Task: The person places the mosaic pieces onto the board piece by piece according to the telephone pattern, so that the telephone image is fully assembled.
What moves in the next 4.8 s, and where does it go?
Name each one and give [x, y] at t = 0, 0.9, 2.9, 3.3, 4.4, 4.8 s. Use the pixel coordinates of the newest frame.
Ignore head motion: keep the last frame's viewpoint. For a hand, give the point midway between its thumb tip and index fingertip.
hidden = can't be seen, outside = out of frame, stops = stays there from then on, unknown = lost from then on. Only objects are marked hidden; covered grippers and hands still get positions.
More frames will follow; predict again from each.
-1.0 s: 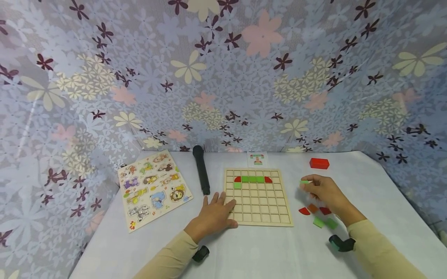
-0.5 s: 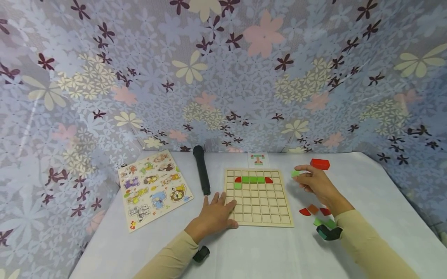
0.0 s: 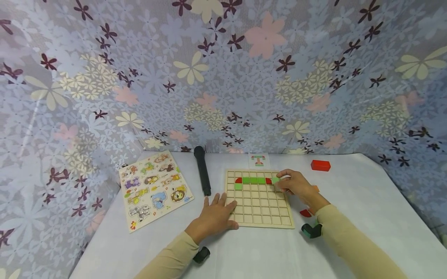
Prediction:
orange square tile: [316, 188] [316, 188] [313, 187] [313, 187] [289, 169] [268, 173]
right hand: [281, 179] [275, 186] [317, 186] [316, 187] [293, 168] [273, 172]

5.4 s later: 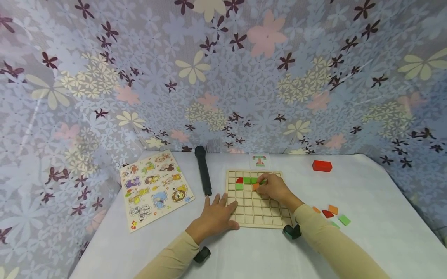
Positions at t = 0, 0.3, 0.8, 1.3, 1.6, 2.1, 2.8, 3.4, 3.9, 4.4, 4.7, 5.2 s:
orange square tile: [333, 209] [333, 209] [333, 209] [333, 209] [333, 209] [333, 209] [332, 209] [349, 189] [338, 174] [315, 166] [298, 165] [268, 176]
right hand: [262, 186] [261, 186] [289, 174] [338, 187] [340, 198] [336, 203] [334, 207] [347, 187] [338, 172] [317, 165] [302, 164] [274, 175]

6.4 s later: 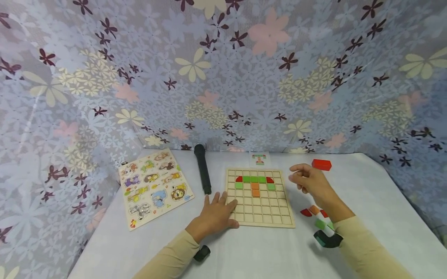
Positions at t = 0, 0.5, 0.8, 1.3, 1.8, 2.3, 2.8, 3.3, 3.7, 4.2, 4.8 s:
orange square tile: [314, 210] [314, 210] [314, 210] [314, 210] [314, 209] [318, 203] [325, 178] [301, 170] [271, 180] [257, 199] [256, 201]
right hand: [293, 174] [318, 192] [317, 201] [317, 204] [315, 208] [319, 201] [327, 177] [304, 171] [277, 179] [263, 198] [268, 193]

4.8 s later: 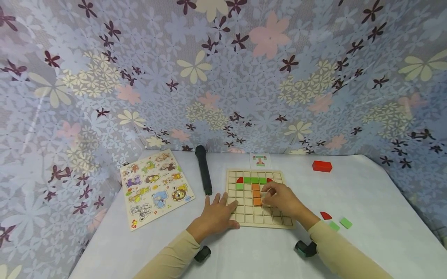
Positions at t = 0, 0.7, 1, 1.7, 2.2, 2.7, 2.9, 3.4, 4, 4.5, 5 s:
red quarter-circle tile: [307, 214] [307, 214] [307, 214] [307, 214] [307, 209] [298, 183] [279, 183] [249, 196] [249, 202] stops
right hand: [269, 194] [328, 190] [337, 200] [310, 209] [309, 206] [300, 180] [284, 181] [254, 196] [254, 200] [305, 181] [337, 200]

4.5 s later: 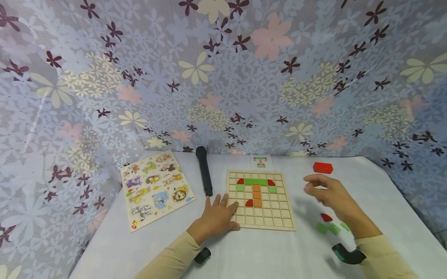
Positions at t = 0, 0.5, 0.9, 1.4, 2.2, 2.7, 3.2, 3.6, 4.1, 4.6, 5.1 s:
red quarter-circle tile: [326, 218] [326, 218] [326, 218] [326, 216] [331, 204] [333, 194] [310, 188] [280, 192] [268, 200] [266, 203] [266, 204]
right hand: [306, 183] [338, 201] [330, 212] [328, 216] [329, 203] [334, 192] [310, 184] [282, 191] [269, 202] [273, 198] [334, 195]

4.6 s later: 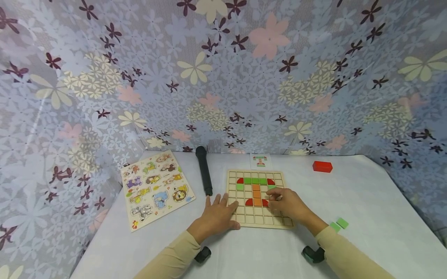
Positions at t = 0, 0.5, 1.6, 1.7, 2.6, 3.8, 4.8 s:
green square tile: [342, 223] [342, 223] [342, 222] [344, 218] [272, 195] [250, 210] [250, 210]
right hand: [272, 197] [333, 193] [345, 219] [346, 216] [277, 193] [261, 202] [338, 222]

